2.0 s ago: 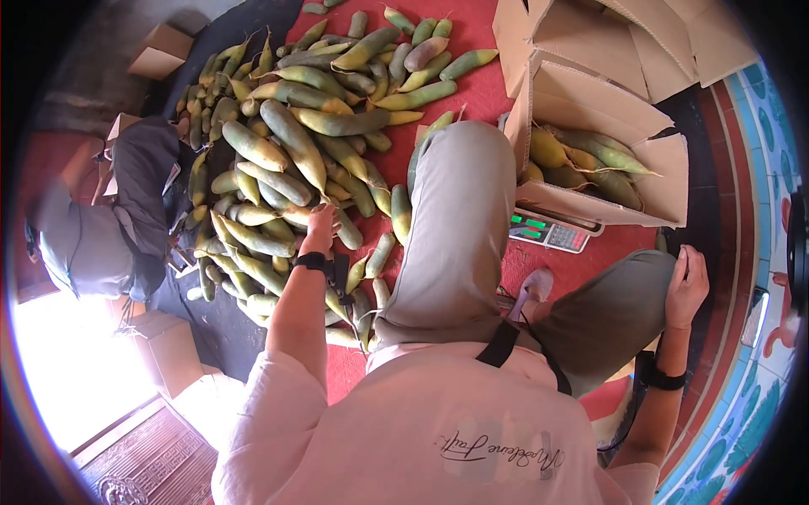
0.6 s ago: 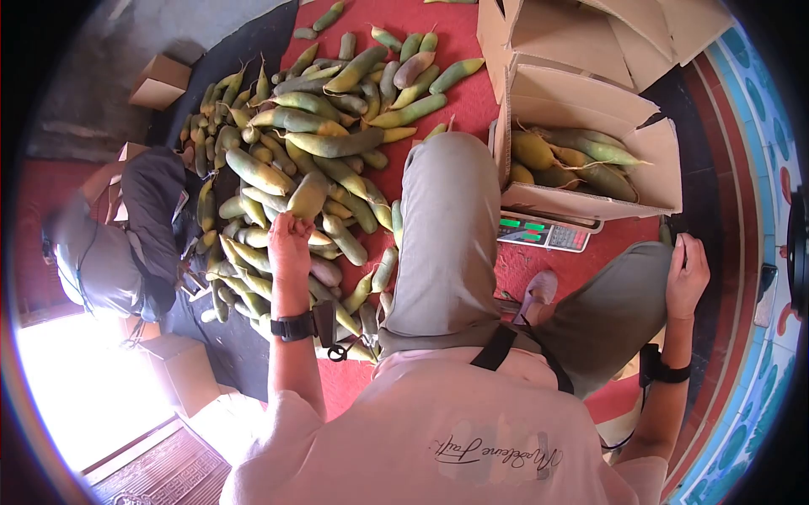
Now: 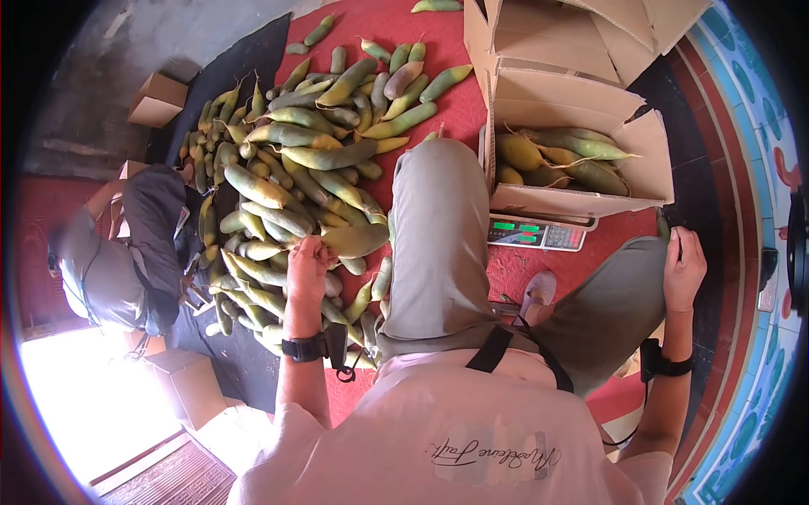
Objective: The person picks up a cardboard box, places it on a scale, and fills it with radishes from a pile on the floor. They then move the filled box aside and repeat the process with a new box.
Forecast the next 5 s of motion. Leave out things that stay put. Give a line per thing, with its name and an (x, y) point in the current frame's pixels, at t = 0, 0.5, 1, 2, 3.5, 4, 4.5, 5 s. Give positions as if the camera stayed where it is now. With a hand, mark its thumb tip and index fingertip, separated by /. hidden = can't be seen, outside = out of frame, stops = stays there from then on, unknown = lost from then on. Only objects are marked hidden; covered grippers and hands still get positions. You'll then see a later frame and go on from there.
large green-yellow radish: (354, 240) (354, 236) (358, 235) (346, 230) (573, 124) (555, 127) stops
left hand: (314, 235)/(315, 248) (327, 233)/(330, 244) (333, 227)/(332, 241) (303, 232)/(307, 235) (550, 96)/(548, 103) (530, 107)/(525, 110) (446, 121)/(455, 118) (339, 233)/(343, 233)

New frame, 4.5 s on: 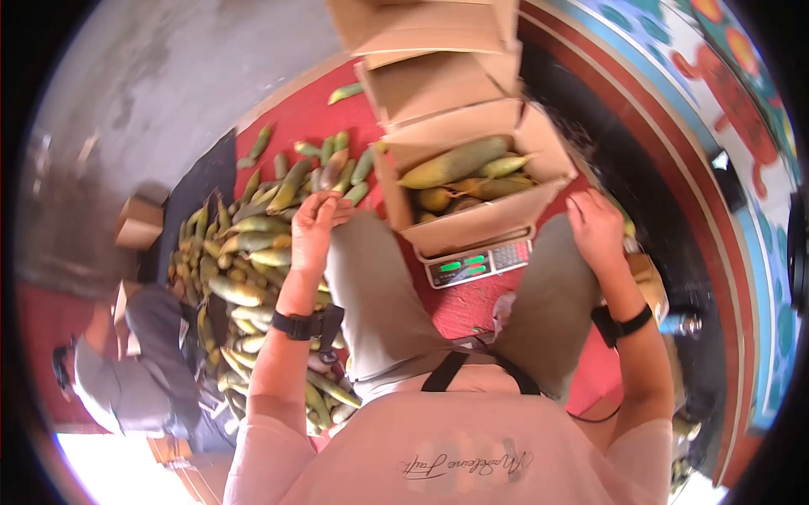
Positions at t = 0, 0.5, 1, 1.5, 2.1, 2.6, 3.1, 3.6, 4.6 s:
left hand: (331, 201)/(339, 196) (305, 311)/(310, 311) (311, 330)/(312, 328) (318, 330)/(315, 328) (322, 338)/(322, 333) (315, 317)/(307, 311) (317, 317)/(303, 307) (312, 316)/(306, 313) (308, 340)/(300, 336)
right hand: (574, 204)/(579, 203) (563, 200)/(565, 198) (558, 200)/(559, 196) (553, 197)/(555, 194) (552, 196)/(554, 194) (553, 197)/(555, 194) (554, 195)/(555, 194) (553, 197)/(556, 195) (574, 202)/(577, 201)

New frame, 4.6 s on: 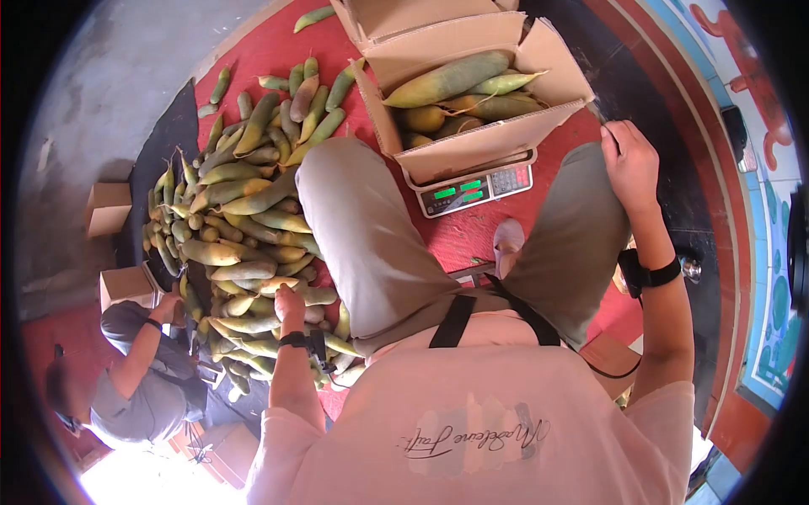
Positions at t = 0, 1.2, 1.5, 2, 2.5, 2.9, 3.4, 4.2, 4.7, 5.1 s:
medium green radish: (317, 297) (317, 299) (297, 275) (240, 153) (405, 84) (421, 110) (463, 101) stops
open cardboard box with green radishes: (609, 360) (609, 360) (609, 360) (609, 360) (609, 360) (609, 360) (609, 360) (609, 360) (647, 406) (650, 406)
left hand: (296, 292)/(287, 290) (301, 296)/(294, 296) (272, 280)/(273, 276) (160, 153)/(165, 144) (383, 35)/(387, 31) (435, 72)/(440, 57) (374, 110)/(364, 74) (374, 125)/(357, 88) (372, 119)/(358, 85) (365, 123)/(353, 88)
right hand: (607, 131)/(610, 131) (607, 131)/(609, 131) (605, 131)/(608, 130) (608, 133)/(613, 135) (616, 138)/(623, 141) (615, 136)/(622, 138) (629, 148)/(631, 144) (604, 334)/(605, 330) (587, 366)/(586, 365) (605, 352)/(605, 351)

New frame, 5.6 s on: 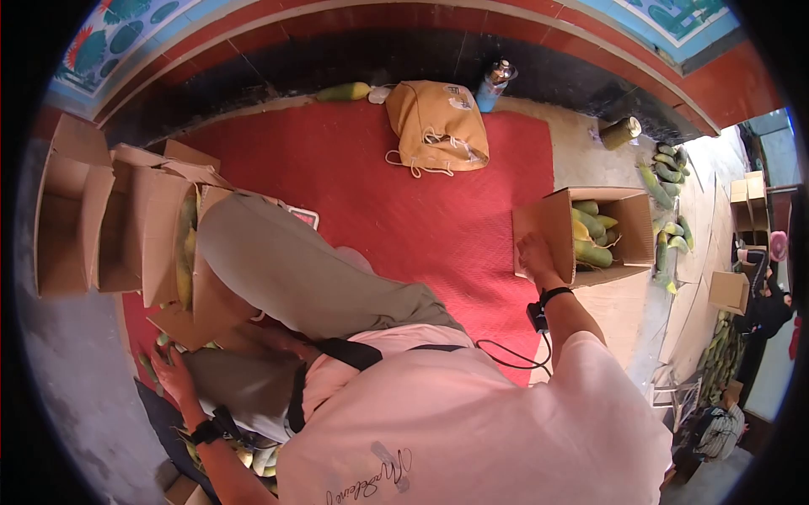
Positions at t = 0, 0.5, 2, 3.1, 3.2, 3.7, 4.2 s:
open cardboard box with green radishes: (587, 236) (607, 264) stops
left hand: (170, 349)/(153, 342) (168, 347)/(150, 341) (165, 366)/(149, 360) (185, 445)/(170, 443) (182, 440)/(168, 437) (180, 428)/(167, 425) (162, 407)/(150, 402)
right hand: (523, 250)/(521, 249) (585, 331)/(587, 328) (482, 232)/(485, 225) (305, 225)/(302, 223) (318, 225)/(315, 222) (344, 219)/(340, 216) (312, 201)/(311, 199)

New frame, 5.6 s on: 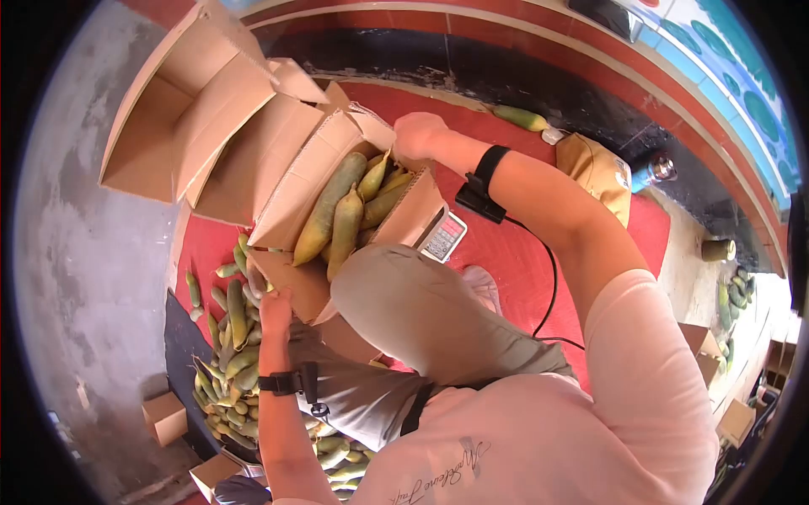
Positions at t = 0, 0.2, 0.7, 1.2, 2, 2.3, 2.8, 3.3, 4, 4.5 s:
open cardboard box with large radishes: (348, 208) (352, 199) (492, 170) (604, 257) (612, 285) (612, 285) (609, 286) (613, 296) (588, 373) (588, 373)
left hand: (288, 288)/(294, 296) (267, 269)/(272, 275) (371, 187)/(367, 202) (541, 250)/(530, 258) (364, 257)/(363, 270) (281, 317)/(277, 316) (286, 332)/(269, 323) (289, 335)/(268, 329) (291, 333)/(271, 327) (286, 344)/(270, 342)
right hand: (408, 143)/(408, 140) (432, 138)/(431, 136) (601, 152)/(606, 153) (673, 253)/(677, 252) (662, 235)/(666, 224) (586, 174)/(582, 168) (535, 280)/(536, 273) (558, 281)/(559, 267) (621, 287)/(626, 283) (387, 121)/(385, 109)

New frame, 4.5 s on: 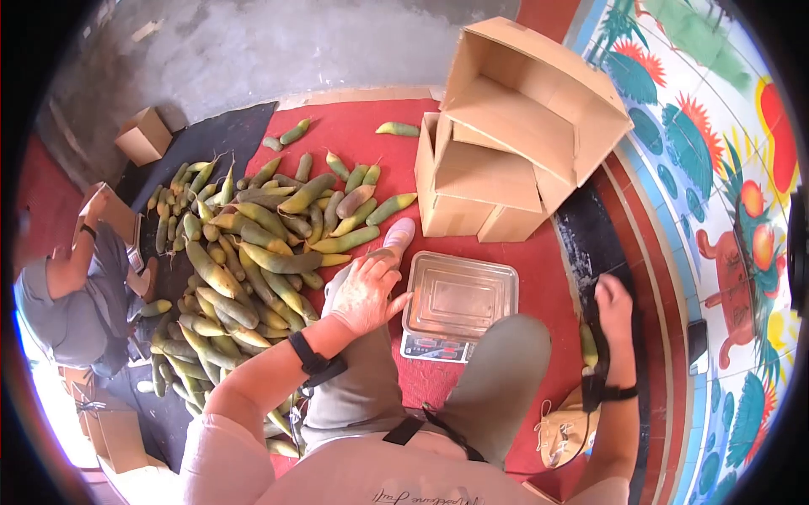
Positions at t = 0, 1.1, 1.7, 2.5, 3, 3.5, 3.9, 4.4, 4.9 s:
empty cardboard box: (531, 101) (546, 97) (548, 223) (484, 279) (476, 274) (466, 280) (453, 290) stops
left hand: (408, 296)/(397, 278) (380, 286)/(368, 271) (385, 289)/(373, 278) (385, 286)/(374, 277) (387, 286)/(376, 276) (389, 286)/(376, 275) (396, 294)/(382, 280) (385, 287)/(377, 273) (248, 347)/(245, 347)
right hand: (601, 288)/(603, 281) (633, 158)/(631, 157) (692, 266)/(684, 263) (582, 268)/(586, 269) (570, 264)/(574, 264) (567, 274)/(573, 270) (582, 302)/(591, 292) (575, 326)/(579, 317) (577, 328)/(581, 319)

